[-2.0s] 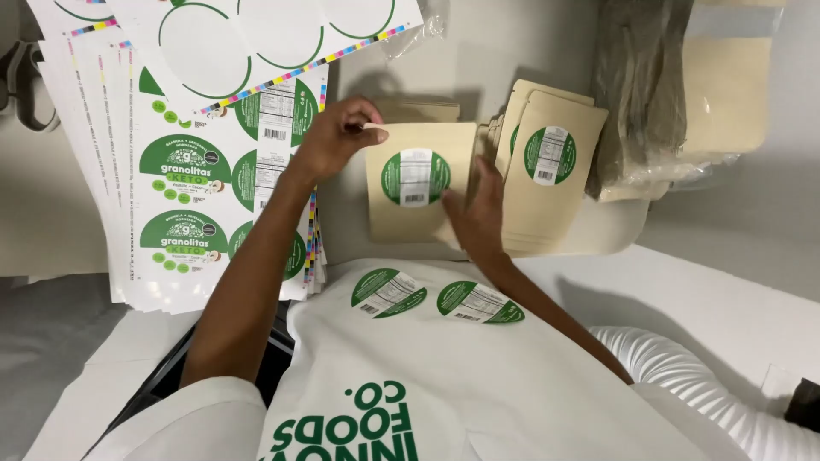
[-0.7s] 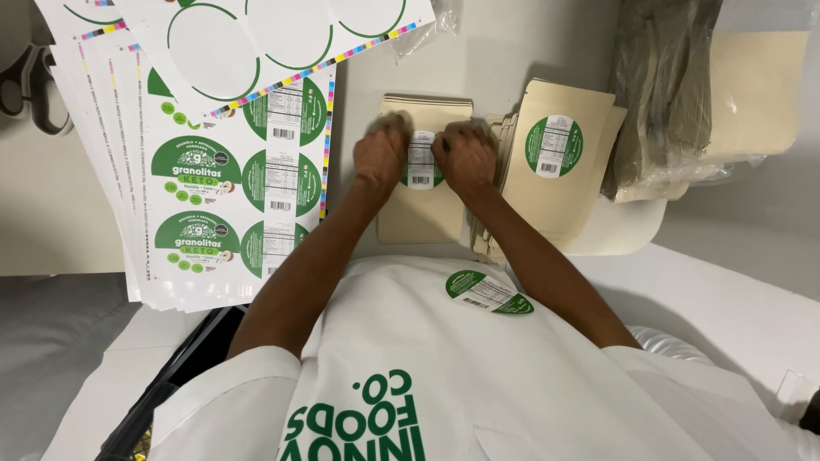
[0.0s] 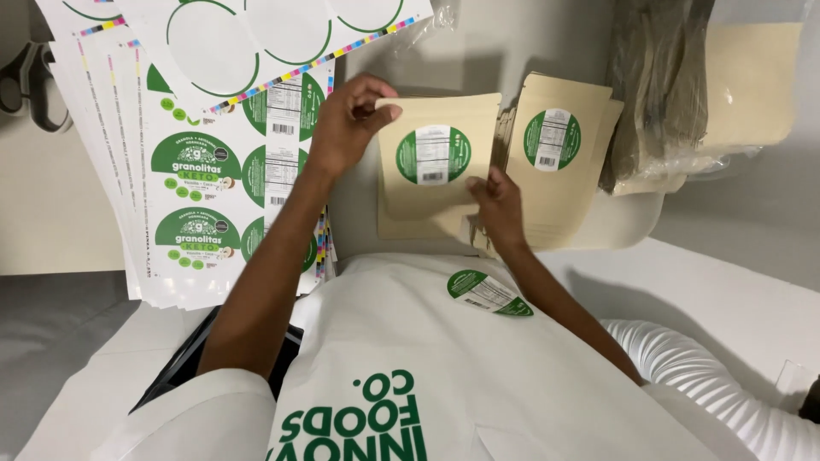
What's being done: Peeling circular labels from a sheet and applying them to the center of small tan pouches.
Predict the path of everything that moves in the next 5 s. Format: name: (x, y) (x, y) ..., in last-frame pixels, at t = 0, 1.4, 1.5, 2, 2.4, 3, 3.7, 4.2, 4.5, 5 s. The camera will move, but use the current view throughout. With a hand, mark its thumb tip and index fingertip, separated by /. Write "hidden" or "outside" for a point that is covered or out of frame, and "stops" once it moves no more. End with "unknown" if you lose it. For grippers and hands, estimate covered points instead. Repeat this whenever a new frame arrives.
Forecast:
tan pouch: (438, 156) (563, 164) (563, 164) (563, 164) hidden hidden hidden hidden hidden hidden
tan pouch: (418, 224) (418, 224) (418, 224) (453, 160) (560, 169) stops
round green nutrition label: (433, 155) (566, 149) (566, 149) (566, 149) hidden hidden hidden hidden hidden hidden
round green nutrition label: (488, 293) (420, 153) (419, 155) (451, 152) (565, 155) stops
round green nutrition label: (275, 246) (275, 246) (275, 246) (275, 246) (275, 246) (282, 250) (352, 204) (355, 194) (339, 156) (464, 281)
round green nutrition label: (278, 177) (278, 177) (278, 177) (278, 177) (278, 177) (269, 185) (311, 149) (333, 138) (349, 108) (346, 129)
round green nutrition label: (283, 106) (283, 106) (283, 106) (283, 106) (283, 106) (291, 104) (277, 83) (291, 90) (299, 58) (293, 83)
white label sheet: (282, 31) (282, 31) (282, 31) (282, 31) (273, 4) (250, 8) stops
white label sheet: (233, 177) (233, 177) (233, 177) (233, 177) (233, 177) (236, 171) (253, 181) (265, 183) (284, 152) (271, 188)
left hand: (400, 108)/(393, 102) (394, 118)/(389, 99) (387, 115)/(388, 101) (390, 102)/(379, 85) (329, 57)/(353, 4) (336, 166)/(282, 106) (349, 212)/(335, 198) (322, 247)/(329, 236) (286, 259)/(299, 252) (339, 215)/(316, 173)
right hand: (468, 181)/(477, 195) (444, 135)/(455, 149) (425, 147)/(432, 125) (494, 174)/(494, 174) (618, 180)/(634, 165) (435, 175)/(436, 159) (358, 230)/(355, 219) (363, 242)/(354, 235) (402, 225)/(399, 216) (346, 206)/(337, 182)

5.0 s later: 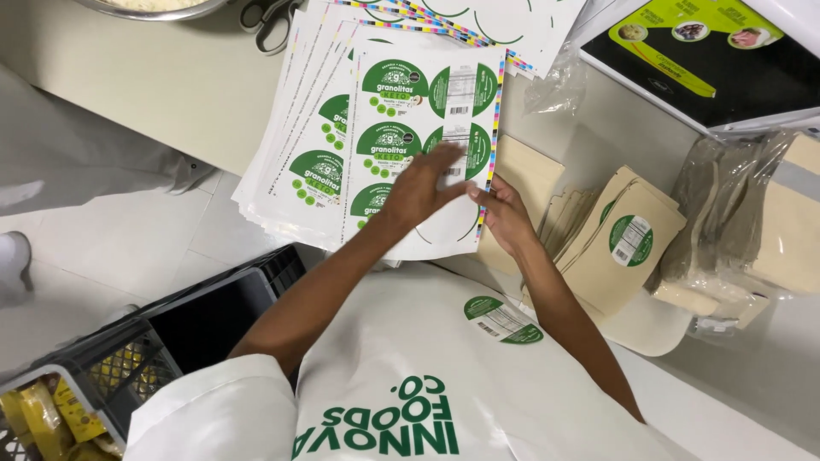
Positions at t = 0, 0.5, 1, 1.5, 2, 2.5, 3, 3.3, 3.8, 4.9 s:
tan pouch: (524, 192) (524, 192) (524, 192) (524, 192) (524, 192) (524, 192) (524, 192) (524, 192) (524, 192) (549, 187)
round green nutrition label: (456, 151) (439, 140) (421, 300) stops
round green nutrition label: (463, 90) (467, 78) (483, 98) (500, 110) outside (464, 140) (512, 204) (508, 195) (518, 187) (538, 193)
white label sheet: (422, 150) (429, 144) (444, 154) (447, 160) (490, 69) (477, 26) stops
left hand: (472, 188)/(466, 151) (406, 136)/(412, 136) (439, 219)/(433, 185) (495, 129)/(507, 121) outside (473, 158)/(475, 150) (509, 175)/(500, 179) (502, 169)/(496, 170) (501, 153)/(510, 136) (525, 139)/(520, 123)
right hand: (469, 189)/(467, 170) (478, 195)/(475, 180) (497, 137)/(497, 137) (505, 139)/(501, 127) (547, 94)/(547, 111) (515, 106)/(474, 144) (541, 185)/(531, 193) (536, 175)/(536, 182) (496, 213)/(495, 185) (572, 221)/(576, 215)

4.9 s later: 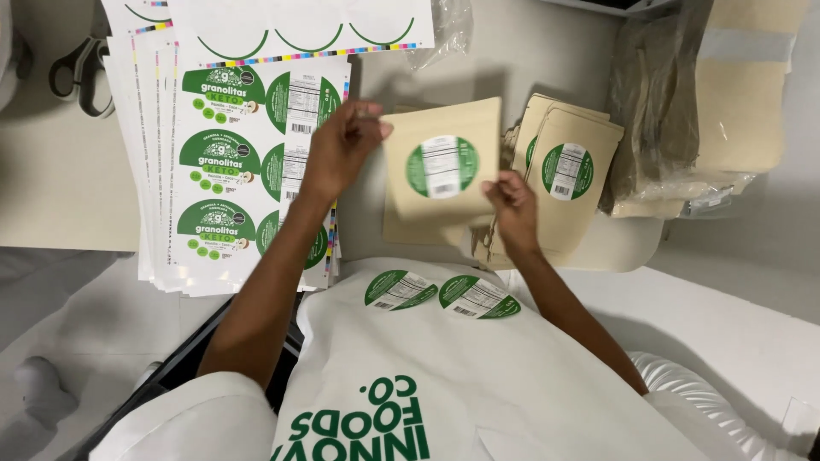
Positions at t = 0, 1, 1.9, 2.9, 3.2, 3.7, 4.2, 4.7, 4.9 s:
tan pouch: (442, 164) (560, 170) (560, 170) hidden hidden hidden hidden hidden hidden
tan pouch: (423, 230) (423, 230) (438, 172) (551, 170) (551, 170) (551, 170) hidden hidden hidden
tan pouch: hidden hidden hidden (426, 169) (426, 169) (428, 173) (564, 151) (546, 177) (546, 177)
round green nutrition label: (479, 297) (479, 297) (479, 297) (430, 163) (425, 160) (426, 158) (562, 137) (550, 161) (550, 161)
round green nutrition label: (400, 291) (427, 168) (436, 169) (553, 154) (553, 154) (553, 154) hidden hidden hidden
round green nutrition label: (442, 166) (563, 154) (563, 154) hidden hidden hidden hidden hidden hidden
round green nutrition label: (290, 239) (290, 239) (290, 239) (290, 239) (290, 239) (290, 239) (290, 239) (361, 228) (375, 216)
round green nutrition label: (292, 173) (292, 173) (292, 173) (292, 173) (292, 173) (292, 173) (292, 173) (342, 161) (348, 157)
round green nutrition label: (302, 104) (302, 104) (302, 104) (302, 104) (302, 104) (302, 104) (302, 104) (322, 97) (322, 93)
white label sheet: (256, 169) (256, 169) (256, 169) (256, 169) (256, 169) (256, 169) (259, 168) (302, 166) (309, 166)
left hand: (388, 129)/(378, 111) (410, 140)/(406, 140) (410, 119)/(408, 107) (408, 136)/(406, 138) (404, 137)/(403, 136) (404, 122)/(401, 116) (340, 191)/(296, 150) (379, 171)/(355, 142) (394, 248)/(385, 206)
right hand: (486, 186)/(488, 177) (452, 146)/(456, 162) (460, 194)/(489, 169) (452, 140)/(456, 161) (443, 134)/(452, 147) (423, 203)/(423, 167) (597, 169)/(615, 161) (367, 225)/(373, 226) (383, 199)/(381, 210)

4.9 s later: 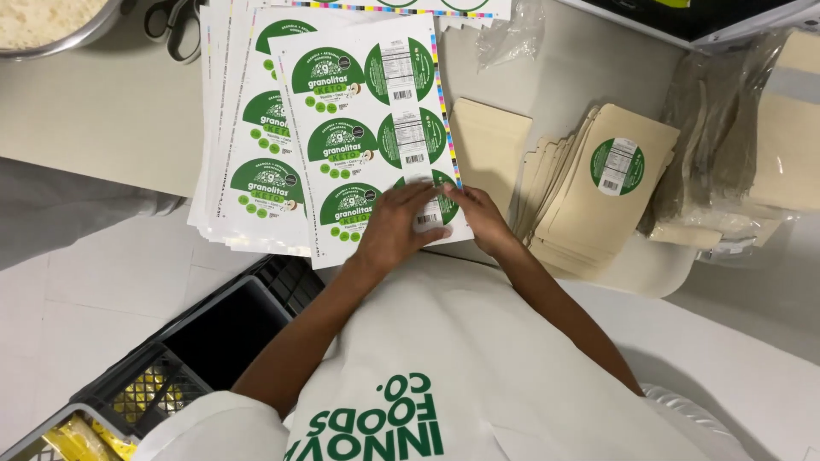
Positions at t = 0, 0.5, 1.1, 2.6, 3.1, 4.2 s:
round green nutrition label: (425, 200) (419, 197) (494, 328) (498, 307) stops
round green nutrition label: (411, 137) (413, 146) (420, 129) (415, 287) stops
round green nutrition label: (398, 70) (404, 82) (400, 66) (440, 81) (446, 86) (315, 64)
white label sheet: (372, 140) (372, 149) (374, 138) (402, 144) (399, 146) outside
left hand: (447, 230)/(444, 188) (426, 215)/(429, 201) (465, 373)/(499, 335) (398, 278)/(402, 266) (446, 116)/(453, 100) (278, 82)/(283, 74)
right hand: (443, 181)/(436, 193) (427, 215)/(423, 207) (443, 164)/(443, 157) (454, 114)/(454, 108) (449, 117)/(446, 104) (438, 55)/(440, 58)

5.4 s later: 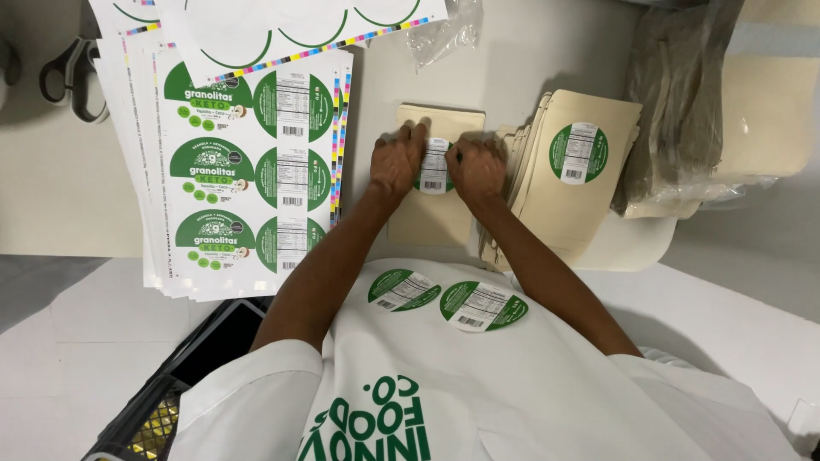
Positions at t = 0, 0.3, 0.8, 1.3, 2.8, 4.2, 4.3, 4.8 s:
tan pouch: (436, 177) (436, 177) (442, 155) (578, 171) (578, 171) hidden hidden hidden
tan pouch: hidden hidden (431, 230) (431, 230) (447, 158) (589, 187) (587, 189) (580, 187)
round green nutrition label: (404, 289) (404, 289) (404, 289) (404, 252) (442, 160) (590, 160) stops
round green nutrition label: (434, 166) (433, 165) (442, 160) (583, 155) (583, 155) hidden hidden hidden
plastic-wrapped pack of tan pouches: (769, 87) (769, 87) (769, 87) (769, 87) (769, 87) (783, 84) (785, 81) (751, 87)
left hand: (424, 145)/(421, 141) (410, 130)/(416, 111) (399, 126)/(393, 112) (381, 230)/(388, 225) (396, 129)/(382, 115) (635, 256)/(626, 210) (633, 254)/(619, 210) (521, 234)/(510, 209)
right hand: (455, 147)/(460, 157) (434, 157)/(431, 132) (481, 185)/(486, 183) (541, 184)/(539, 173) (477, 193)/(481, 186) (780, 110)/(798, 125) (782, 103)/(807, 117) (774, 113)/outside

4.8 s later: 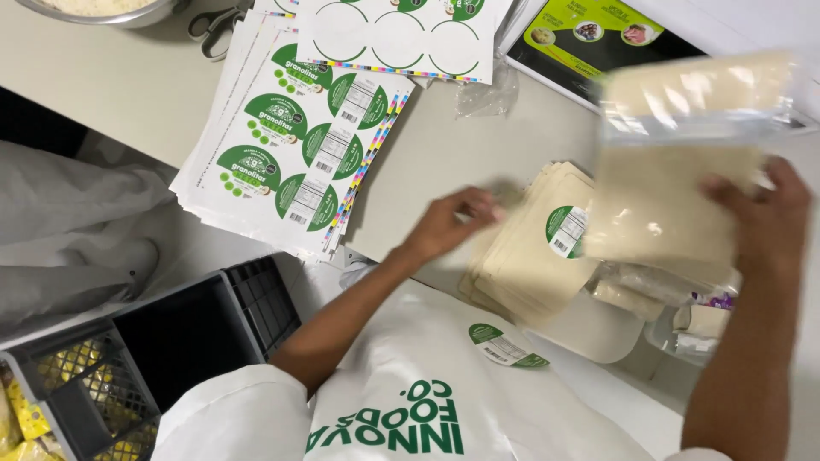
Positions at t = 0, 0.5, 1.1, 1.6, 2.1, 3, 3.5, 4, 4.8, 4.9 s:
plastic-wrapped pack of tan pouches: (685, 166) (395, 206) (401, 204) (405, 206) (400, 224) (401, 221) (395, 220) (389, 202) (444, 176) (424, 173)
left hand: (495, 219)/(493, 203) (380, 211)/(381, 172) (390, 209)/(389, 202) (391, 210)/(388, 206) (387, 239)/(384, 234) (371, 199)/(367, 195) (369, 175)/(391, 169) (345, 136)/(345, 142) (373, 77)/(377, 102) (424, 150)/(418, 132)
right hand: (698, 184)/(732, 174) (394, 250)/(383, 218) (399, 215)/(405, 204) (413, 216)/(415, 217) (396, 247)/(402, 241) (403, 209)/(399, 187) (416, 219)/(408, 202) (437, 225)/(424, 204) (484, 180)/(485, 159) (466, 177)/(466, 159)

